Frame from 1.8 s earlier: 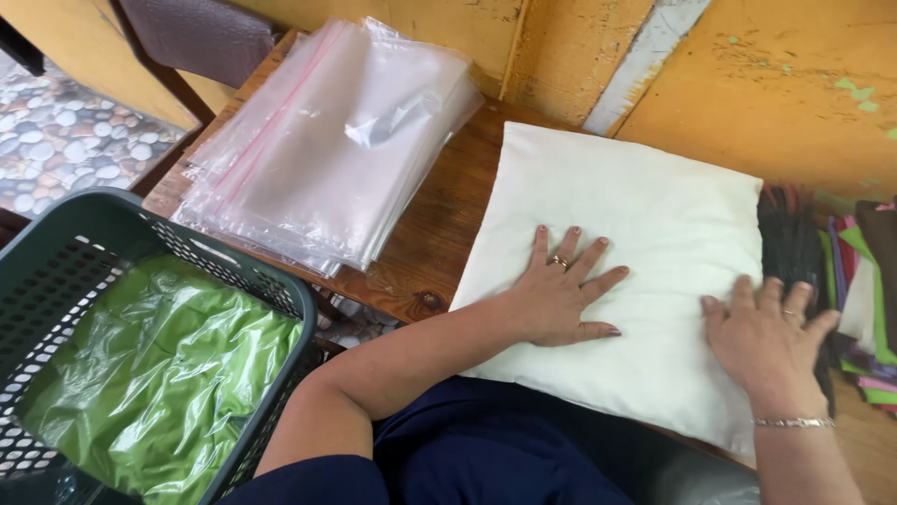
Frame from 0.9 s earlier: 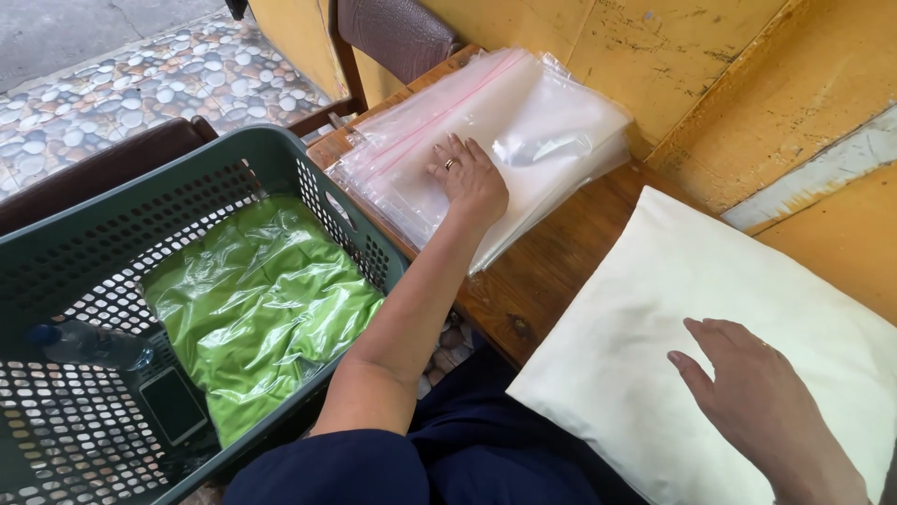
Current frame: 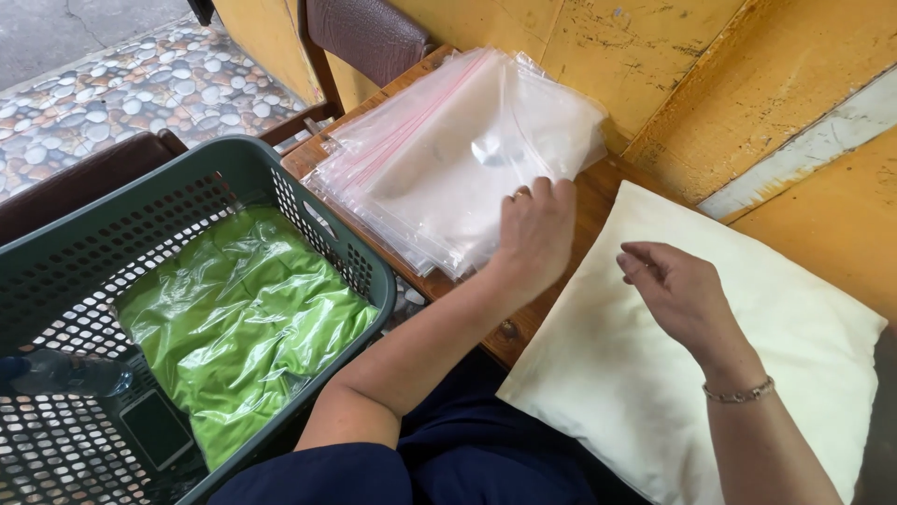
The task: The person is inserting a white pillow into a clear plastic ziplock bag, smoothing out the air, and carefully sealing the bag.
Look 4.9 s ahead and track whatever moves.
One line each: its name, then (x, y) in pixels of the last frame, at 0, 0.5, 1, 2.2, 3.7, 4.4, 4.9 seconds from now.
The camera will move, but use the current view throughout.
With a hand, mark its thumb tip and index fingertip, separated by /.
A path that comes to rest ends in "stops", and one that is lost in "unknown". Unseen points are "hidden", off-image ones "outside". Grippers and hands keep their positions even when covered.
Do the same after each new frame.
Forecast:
white pillow: (694, 351) (694, 351) (694, 351) (694, 351) (709, 384) (688, 362) (713, 382)
clear plastic ziplock bag: (526, 161) (580, 221) (617, 234) (650, 276) (702, 297) (676, 282) (660, 267)
left hand: (540, 234)/(556, 208) (610, 322)/(620, 294) (574, 211)/(572, 203) (515, 216)/(526, 211) (696, 257)/(702, 268) (693, 290)/(680, 294) (664, 285)/(661, 287)
right hand: (625, 261)/(623, 253) (582, 247)/(593, 240) (637, 245)/(640, 243) (774, 310)/(763, 308) (863, 410)/(882, 421) (742, 303)/(778, 253) (827, 364)/(835, 346)

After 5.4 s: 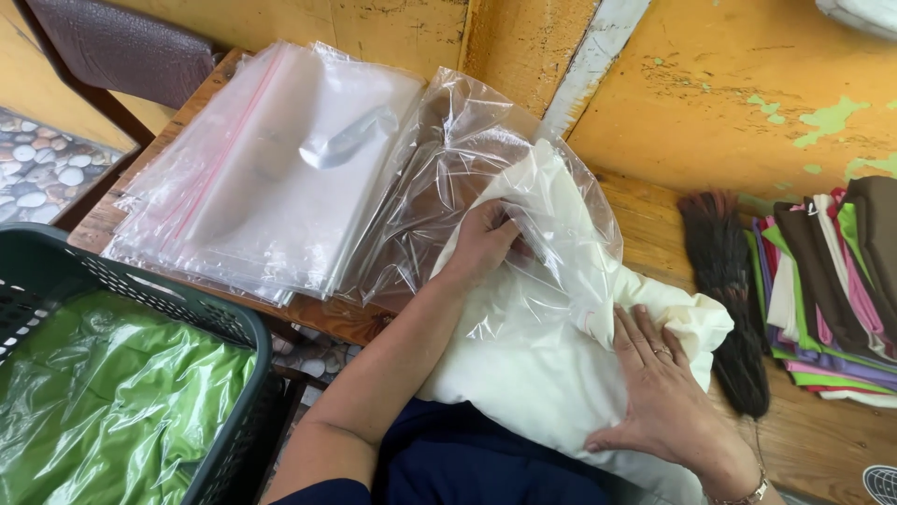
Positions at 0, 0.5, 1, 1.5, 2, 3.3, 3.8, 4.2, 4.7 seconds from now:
white pillow: (568, 323) (564, 298) (638, 296) (769, 265) (691, 284) (673, 341) (673, 329) (653, 320) (642, 316)
clear plastic ziplock bag: (491, 210) (487, 192) (485, 185) (509, 154) (474, 210) (495, 212) (502, 191) (500, 196) (489, 213)
left hand: (525, 219)/(532, 218) (527, 194)/(526, 180) (492, 137)/(493, 117) (486, 111)/(471, 73) (584, 228)/(581, 169) (548, 251)/(595, 207) (606, 319)/(674, 283) (639, 342)/(725, 314) (611, 247)/(594, 221)
right hand: (585, 453)/(613, 314) (607, 337)/(611, 317) (706, 325)/(701, 294) (758, 312)/(761, 296) (774, 322)/(777, 329) (698, 338)/(667, 288) (654, 317)/(655, 301) (644, 290)/(700, 240) (629, 288)/(627, 272)

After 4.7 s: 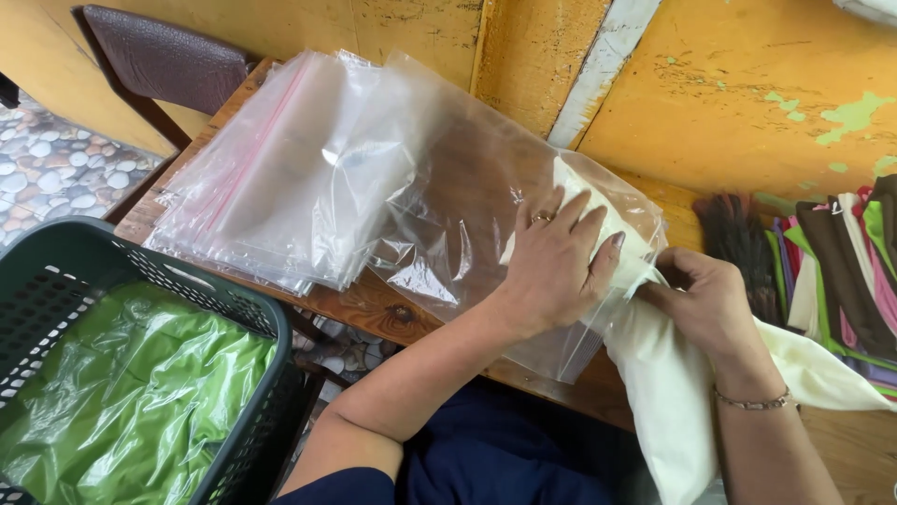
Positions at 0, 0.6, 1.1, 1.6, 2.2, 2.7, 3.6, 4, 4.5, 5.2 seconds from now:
white pillow: (652, 316) (632, 316) (620, 306) (606, 297) (622, 293) (619, 278) (577, 287) (566, 263) (567, 263) (551, 234)
clear plastic ziplock bag: (498, 210) (492, 214) (487, 212) (477, 198) (516, 205) (522, 211) (503, 196) (497, 198) (505, 192) (530, 213)
left hand: (616, 243)/(601, 219) (604, 259)/(595, 227) (637, 292)/(631, 227) (618, 293)/(603, 241) (590, 276)/(579, 226) (611, 291)/(596, 237) (641, 260)/(626, 200) (645, 262)/(631, 246) (645, 261)/(636, 220) (676, 267)/(664, 216)
right hand: (639, 288)/(638, 272) (657, 284)/(666, 242) (662, 236)/(650, 233) (635, 218)/(633, 197) (653, 278)/(722, 239) (612, 362)/(612, 317) (572, 377)/(640, 281) (621, 316)/(628, 297) (605, 368)/(679, 279) (658, 310)/(665, 269)

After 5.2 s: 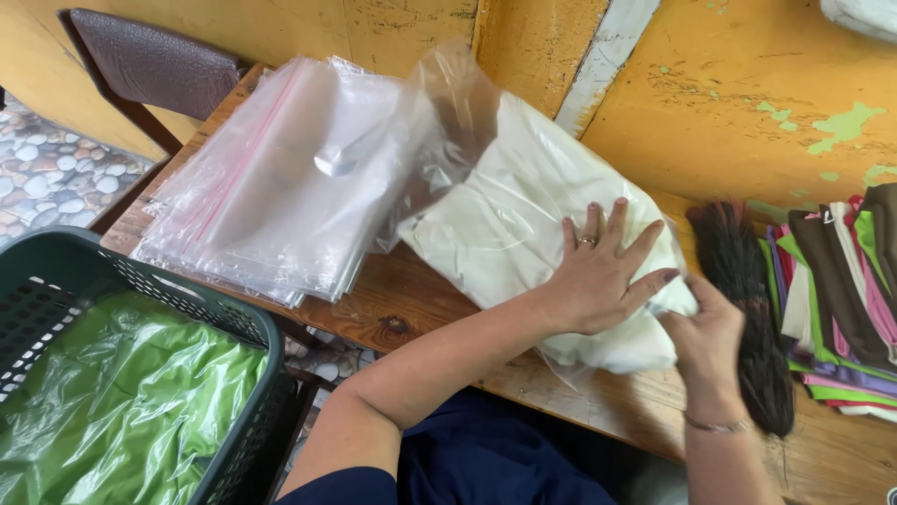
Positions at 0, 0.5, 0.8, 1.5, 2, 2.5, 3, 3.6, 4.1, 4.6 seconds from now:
white pillow: (547, 238) (561, 265) (546, 239) (544, 248) (539, 261) (531, 249) (553, 271) (546, 282) (558, 278) (549, 290)
clear plastic ziplock bag: (526, 217) (540, 251) (539, 246) (557, 269) (559, 275) (559, 275) (572, 286) (564, 294) (575, 293) (570, 301)
left hand: (673, 272)/(660, 220) (646, 302)/(645, 242) (692, 311)/(684, 245) (680, 309)/(674, 246) (612, 268)/(594, 208) (653, 254)/(639, 197) (614, 296)/(603, 221) (621, 298)/(611, 235) (615, 280)/(607, 229) (628, 243)/(610, 175)
right hand: (655, 314)/(661, 272) (646, 356)/(665, 320) (617, 334)/(635, 296) (643, 324)/(667, 273) (626, 339)/(642, 294) (643, 316)/(651, 282) (622, 398)/(596, 381) (692, 316)/(706, 312) (697, 302)/(699, 307) (683, 304)/(675, 280)

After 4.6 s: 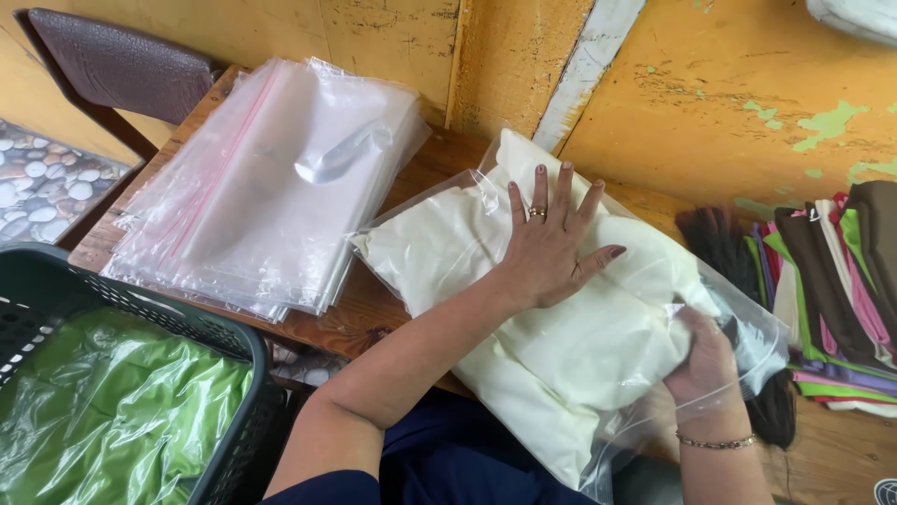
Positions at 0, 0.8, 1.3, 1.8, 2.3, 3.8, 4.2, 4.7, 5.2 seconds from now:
white pillow: (540, 295) (547, 296) (534, 289) (517, 287) (526, 286) (556, 248) (561, 288) (559, 279) (555, 281)
clear plastic ziplock bag: (561, 306) (560, 307) (548, 302) (541, 299) (547, 300) (569, 253) (579, 292) (575, 284) (573, 286)
left hand: (619, 248)/(599, 179) (595, 263)/(590, 201) (617, 269)/(606, 215) (599, 250)/(581, 204) (599, 237)/(584, 206) (572, 222)/(557, 184) (563, 295)/(541, 249) (565, 213)/(544, 177) (557, 231)/(539, 193)
right hand: (673, 306)/(664, 282) (676, 297)/(705, 332) (605, 300)/(630, 260) (584, 280)/(599, 241) (672, 348)/(664, 331) (578, 233)/(608, 203) (587, 305)/(607, 258) (580, 225)/(606, 203) (570, 243)/(600, 217)

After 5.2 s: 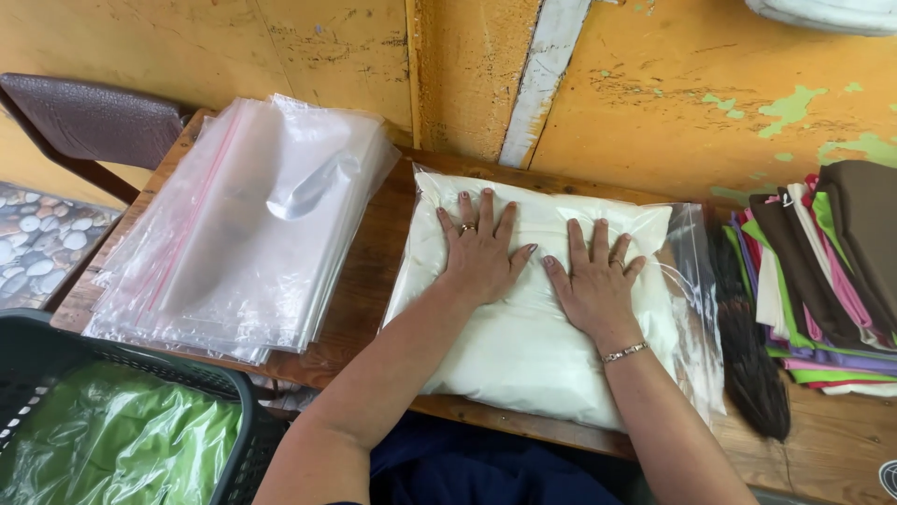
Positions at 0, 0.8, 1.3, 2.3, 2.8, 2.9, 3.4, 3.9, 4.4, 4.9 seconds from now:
left hand: (530, 245)/(511, 208) (532, 247)/(511, 207) (548, 258)/(527, 213) (550, 255)/(546, 222) (540, 290)/(530, 249) (532, 285)/(529, 243) (535, 285)/(533, 245) (535, 290)/(532, 254) (532, 284)/(521, 244) (504, 274)/(494, 235)
right hand: (545, 255)/(573, 225) (545, 256)/(573, 225) (575, 263)/(600, 228) (561, 249)/(584, 222) (526, 311)/(560, 266) (534, 301)/(561, 254) (539, 302)/(562, 255) (532, 310)/(563, 264) (552, 305)/(579, 266) (578, 290)/(609, 258)

